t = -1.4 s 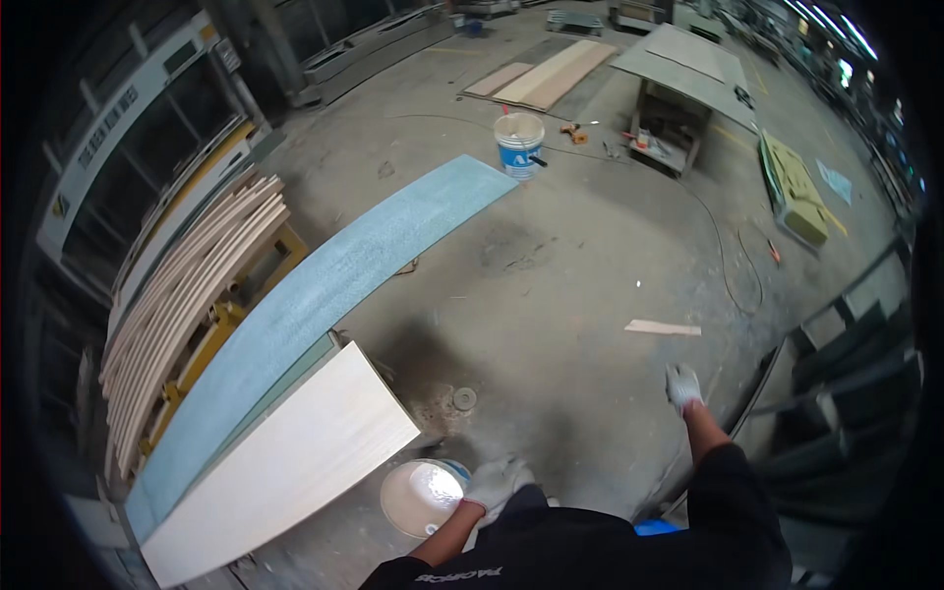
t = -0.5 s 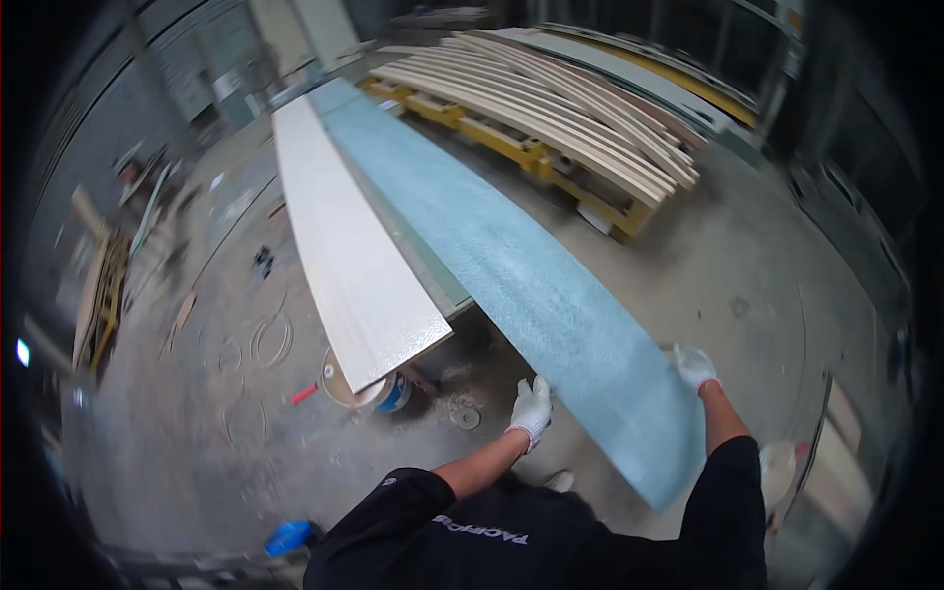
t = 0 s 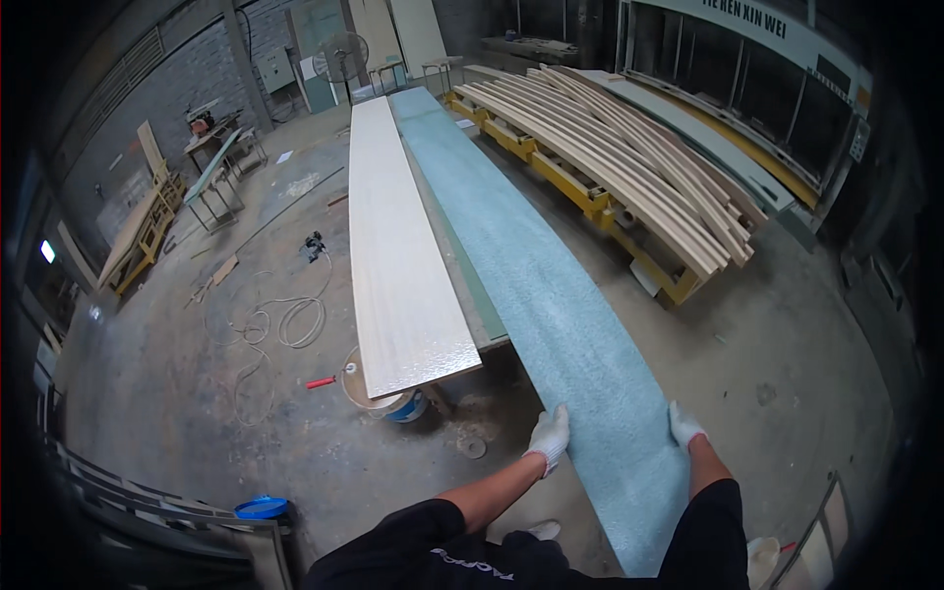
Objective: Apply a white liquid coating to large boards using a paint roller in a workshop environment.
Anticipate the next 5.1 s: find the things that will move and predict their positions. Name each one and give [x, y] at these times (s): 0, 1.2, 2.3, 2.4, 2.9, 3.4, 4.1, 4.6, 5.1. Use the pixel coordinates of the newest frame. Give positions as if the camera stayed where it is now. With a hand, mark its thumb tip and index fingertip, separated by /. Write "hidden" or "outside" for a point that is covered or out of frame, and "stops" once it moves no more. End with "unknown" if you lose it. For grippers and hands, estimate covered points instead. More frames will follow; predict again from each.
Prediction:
long blue-green laminate sheet: [538, 288] [515, 331] [502, 391] [503, 392] [527, 443] [546, 484] [523, 471] [515, 467] [493, 431]
left hand: [561, 402]/[550, 420] [548, 438]/[585, 452] [528, 437]/[574, 447] [527, 436]/[571, 449] [533, 430]/[584, 437] [519, 434]/[578, 428] [517, 440]/[574, 433] [505, 443]/[556, 439] [515, 444]/[558, 439]
right hand: [672, 400]/[681, 401] [722, 507]/[735, 495] unknown

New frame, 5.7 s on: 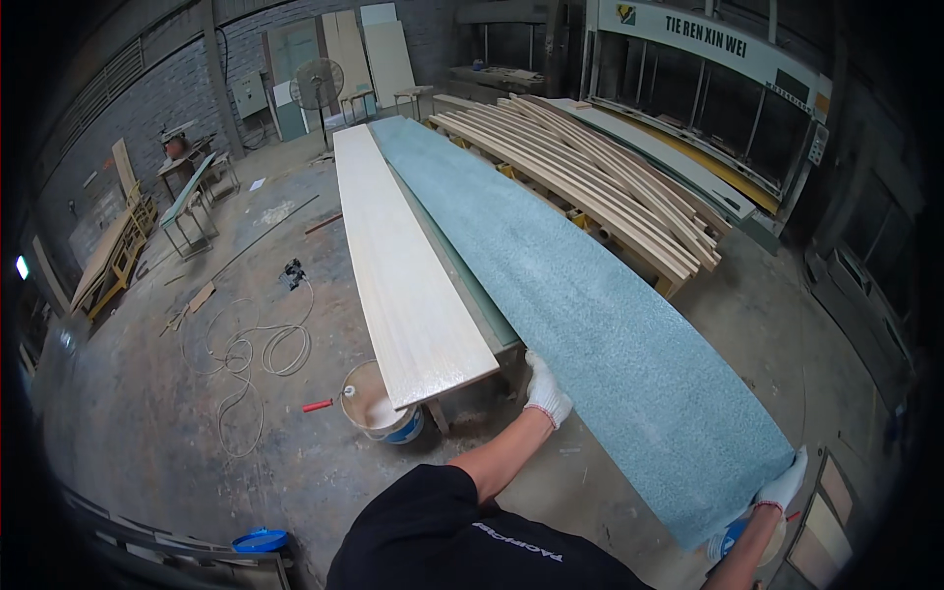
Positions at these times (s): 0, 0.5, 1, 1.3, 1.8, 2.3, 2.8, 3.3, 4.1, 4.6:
long blue-green laminate sheet: [546, 280] [587, 311] [616, 329] [634, 358] [571, 391] [532, 364] [524, 344] [518, 326] [511, 325] [505, 328]
left hand: [531, 349]/[557, 345] [533, 338]/[554, 335] [538, 339]/[544, 344] [517, 404]/[523, 402] [466, 443]/[481, 439] [475, 413]/[474, 410] [494, 376]/[485, 384] [484, 374]/[474, 382] [488, 358]/[481, 364] [482, 368]/[474, 371]
right hand: [807, 446]/[791, 436] [763, 437]/[751, 426] [754, 423]/[744, 411] [749, 418]/[738, 407] [597, 495]/[608, 483] [543, 487]/[551, 475] [535, 464]/[538, 457] [522, 461]/[524, 452] [522, 435]/[523, 424] [520, 445]/[519, 437]

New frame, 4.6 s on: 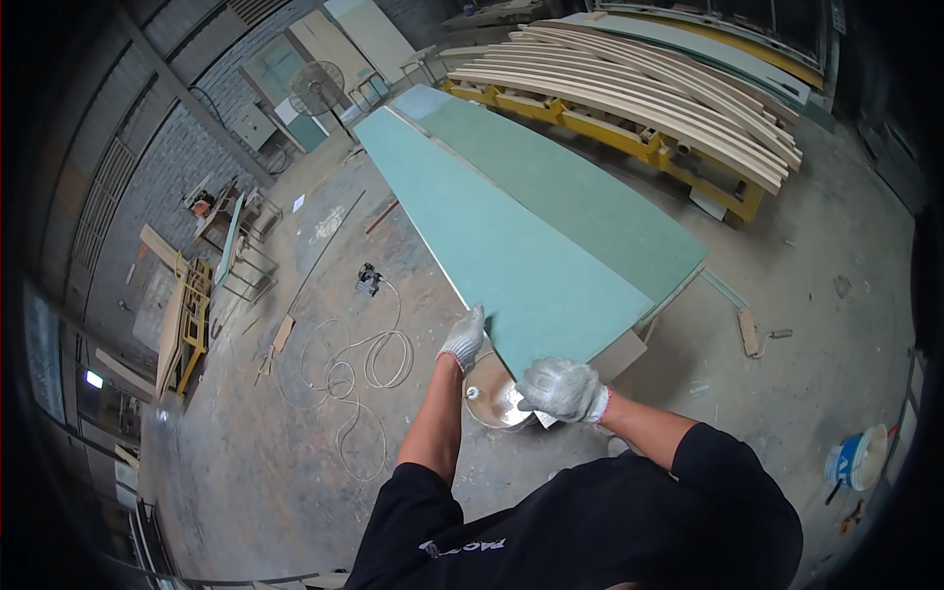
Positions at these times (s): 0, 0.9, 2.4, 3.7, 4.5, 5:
long blue-green laminate sheet: [487, 243] [488, 255] [491, 259] [505, 265] [512, 288] [502, 268]
left hand: [477, 303]/[478, 312] [475, 320]/[470, 330] [505, 368]/[505, 383] [520, 379]/[511, 390] [503, 416]/[471, 410] [559, 437]/[520, 415]
right hand: [531, 401]/[527, 389] [516, 419]/[514, 401] [609, 316]/[618, 322] [622, 321]/[635, 325] [651, 345]/[656, 330] [635, 371]/[644, 350]

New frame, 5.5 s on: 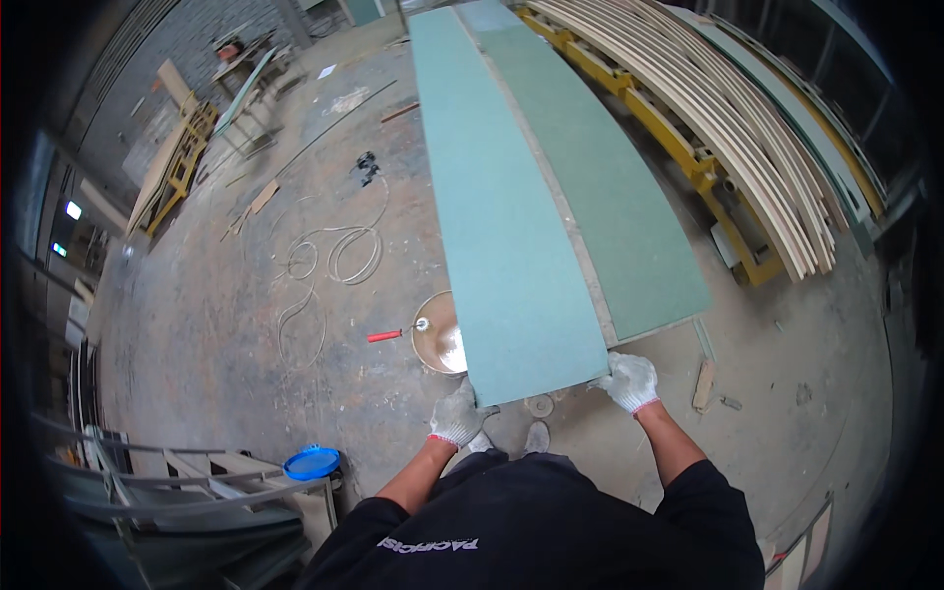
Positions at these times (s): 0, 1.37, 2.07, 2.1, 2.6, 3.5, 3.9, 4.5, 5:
long blue-green laminate sheet: [494, 192] [580, 136] [580, 136] [580, 136] [429, 58] [442, 50] [435, 44] [447, 46] [425, 27]
left hand: [500, 409]/[474, 386] [287, 350]/[289, 350] [292, 263]/[292, 271] [299, 247]/[298, 258] [408, 93]/[410, 98] [427, 81]/[420, 92] [419, 80]/[420, 79] [392, 65]/[393, 71] [409, 29]/[408, 27]
right hand: [593, 384]/[607, 370] [376, 262]/[383, 251] [391, 125]/[400, 118] [395, 119]/[405, 111] [470, 78]/[484, 77] [488, 75]/[496, 82] [492, 76]/[499, 84] [479, 35]/[487, 37] [461, 16]/[468, 19]

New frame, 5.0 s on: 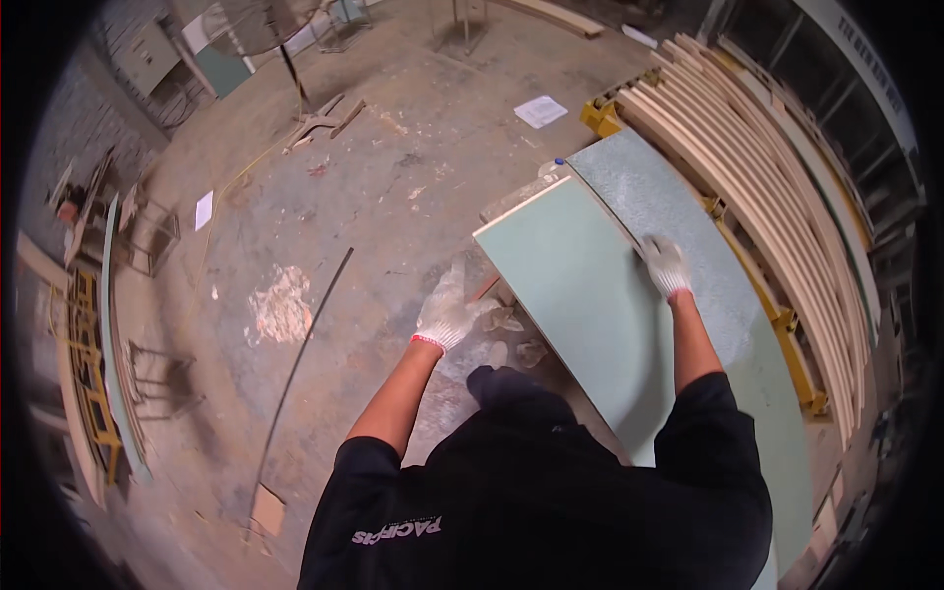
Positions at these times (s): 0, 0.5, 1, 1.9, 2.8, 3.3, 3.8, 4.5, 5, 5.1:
long blue-green laminate sheet: [642, 383] [591, 308] [583, 288] [581, 288] [580, 285] [570, 289] [714, 474] stops
left hand: [495, 298]/[456, 256] [484, 275]/[485, 233] [485, 291]/[491, 253] [485, 293]/[492, 255] [482, 295]/[491, 263] [484, 286]/[490, 262] [440, 276]/[440, 268] [603, 368]/[604, 361] [654, 548]/[671, 541] [668, 561]/[686, 555]
right hand: [645, 239]/[649, 237] [584, 200]/[590, 207] [585, 213]/[592, 218] [591, 220]/[596, 221] [587, 219]/[592, 219] [587, 221]/[593, 221] [607, 219]/[631, 211] [505, 520]/[510, 517] outside outside

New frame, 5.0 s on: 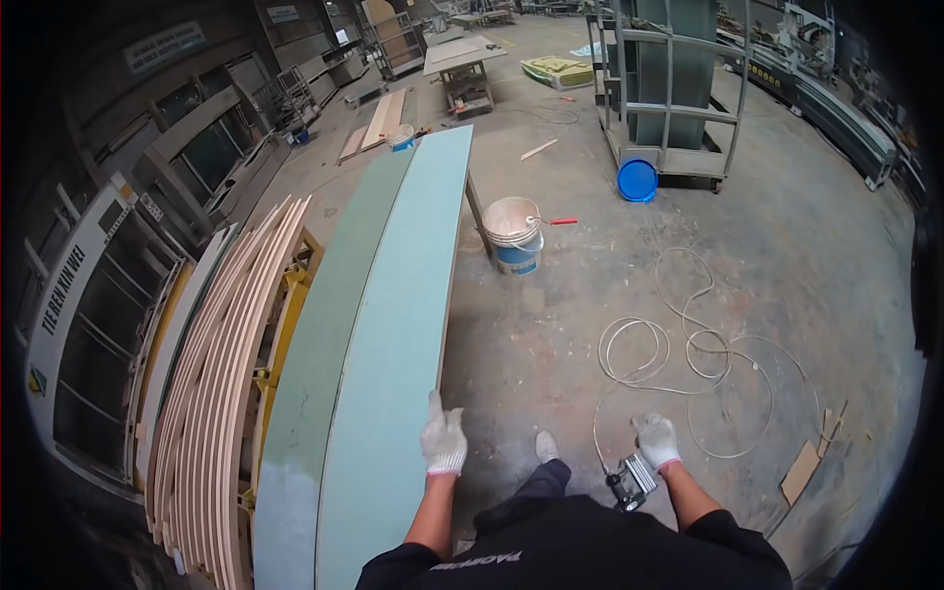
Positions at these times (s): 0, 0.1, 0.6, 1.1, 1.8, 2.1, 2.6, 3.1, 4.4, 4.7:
long blue-green laminate sheet: [398, 324] [398, 324] [398, 324] [398, 324] [450, 213] [449, 210] [440, 221] [417, 214] hidden hidden
paint roller with red handle: [552, 221] [552, 221] [552, 221] [552, 221] [552, 221] [552, 221] [552, 221] [552, 221] [505, 257] [504, 253]
left hand: [453, 413]/[437, 399] [453, 375]/[435, 361] [473, 227]/[463, 229] [427, 188]/[418, 192] [410, 172]/[409, 173] [411, 172]/[410, 173] [417, 173]/[412, 175] [539, 205]/[549, 218] [502, 253]/[497, 257] [502, 251]/[498, 256]
right hand: [632, 424]/[636, 429] [638, 389]/[637, 396] [617, 266]/[615, 270] [498, 165]/[500, 169] [467, 165]/[475, 168] [463, 163]/[473, 167] [478, 174]/[484, 181] [597, 198]/[604, 205] [575, 229]/[573, 223] [580, 230]/[579, 225]

